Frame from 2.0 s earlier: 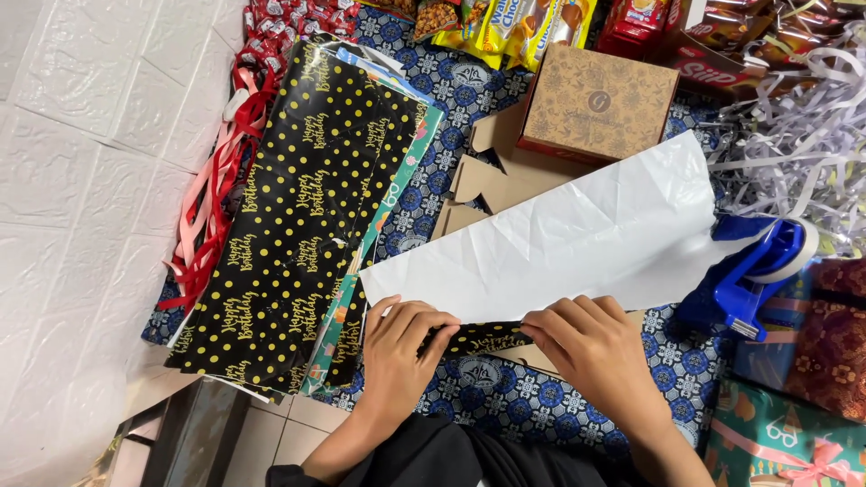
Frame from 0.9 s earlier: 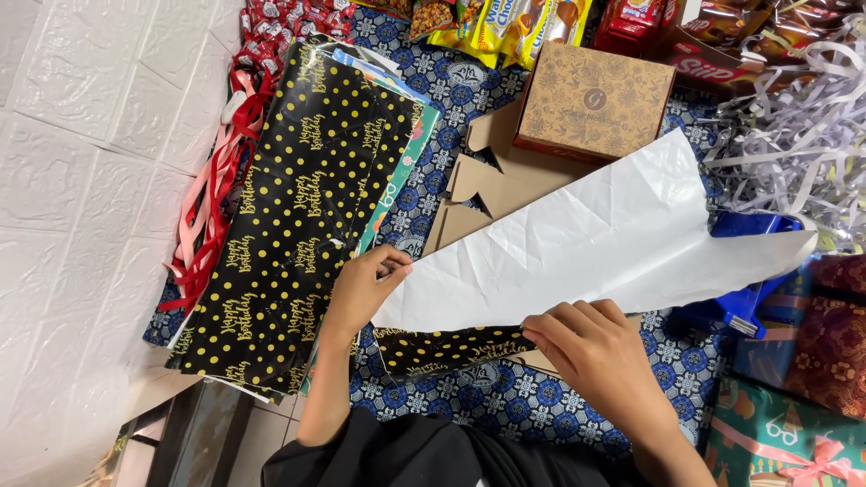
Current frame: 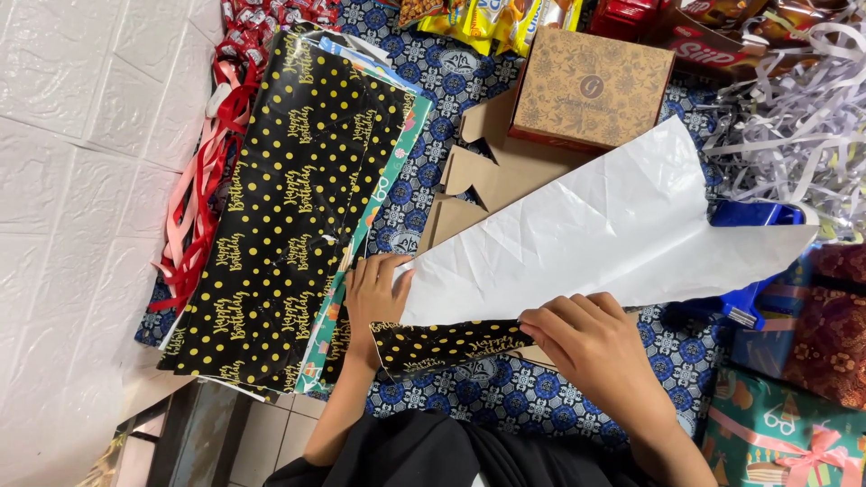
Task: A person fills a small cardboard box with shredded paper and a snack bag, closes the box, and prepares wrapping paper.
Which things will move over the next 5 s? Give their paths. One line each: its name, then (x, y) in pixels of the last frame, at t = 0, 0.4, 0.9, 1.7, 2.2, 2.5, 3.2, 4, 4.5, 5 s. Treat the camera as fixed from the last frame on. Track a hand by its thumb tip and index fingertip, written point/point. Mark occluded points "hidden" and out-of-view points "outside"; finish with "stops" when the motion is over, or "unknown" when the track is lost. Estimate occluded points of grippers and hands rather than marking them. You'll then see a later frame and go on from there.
white-backed wrapping paper sheet: (568, 257) (569, 257) (542, 286) (538, 246) (526, 250) (526, 250) (526, 250) (485, 254) (406, 178) (504, 121)
floral brown cardboard box: (590, 89) (590, 89) (590, 89) (590, 89) (590, 93) (619, 53) (553, 216) (581, 224) (776, 223) outside
left hand: (410, 270)/(408, 261) (410, 267)/(411, 264) (416, 288)/(407, 257) (419, 136)/(414, 104) (525, 113)/(510, 93) (532, 87)/(523, 55) (486, 163)/(502, 116) (348, 237)/(320, 205) (226, 99)/(271, 61) outside
right hand: (528, 327)/(528, 326) (527, 324)/(527, 323) (534, 401)/(508, 352) (739, 187)/(735, 148) (649, 111)/(678, 90) (696, 88)/(710, 46) (595, 279)/(623, 200) (630, 261)/(640, 210) (828, 308)/(846, 234) outside

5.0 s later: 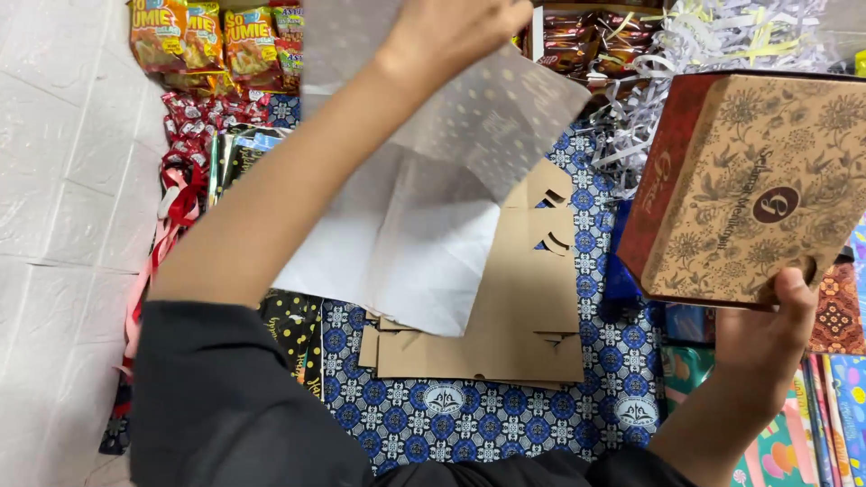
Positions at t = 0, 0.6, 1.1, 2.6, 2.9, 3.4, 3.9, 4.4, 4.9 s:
white-backed wrapping paper sheet: (413, 169) (465, 199) (498, 182) (458, 196) (460, 194) (464, 196) (478, 194) (494, 171) (487, 173)
floral brown cardboard box: (758, 193) (694, 220) (460, 222) (460, 248) (460, 248) (466, 249) (475, 252) (497, 222) (497, 224)
stack of wrapping papers with black polka-dot top sheet: (287, 325) (287, 325) (287, 325) (287, 325) (287, 325) (287, 325) (287, 325) (287, 325) (238, 286)
left hand: (480, 5)/(487, 26) (401, 189)/(389, 156) (326, 258)/(284, 234) (360, 255)/(345, 233) (355, 240)/(364, 222) (374, 209)/(368, 203) (384, 198)/(378, 186) (386, 217)/(381, 189) (342, 223)/(351, 211)
right hand: (782, 277)/(790, 235) (721, 297)/(731, 250) (492, 230)/(504, 202) (535, 255)/(551, 225) (572, 244)/(557, 219) (566, 216)/(566, 192) (564, 195)/(562, 186) (571, 213)/(577, 190) (579, 238)/(568, 215)

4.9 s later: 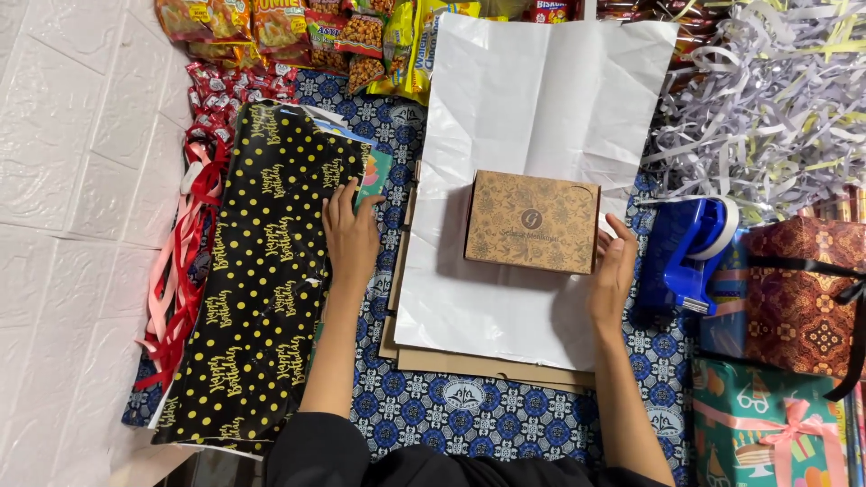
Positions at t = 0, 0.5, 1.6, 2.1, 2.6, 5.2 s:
left hand: (369, 211)/(379, 199) (384, 194)/(392, 189) (441, 215)/(456, 208) stops
right hand: (622, 244)/(610, 218) (640, 232)/(617, 211) (639, 246)/(605, 226) (636, 248)/(602, 228) (624, 242)/(600, 222) (612, 237)/(603, 220)

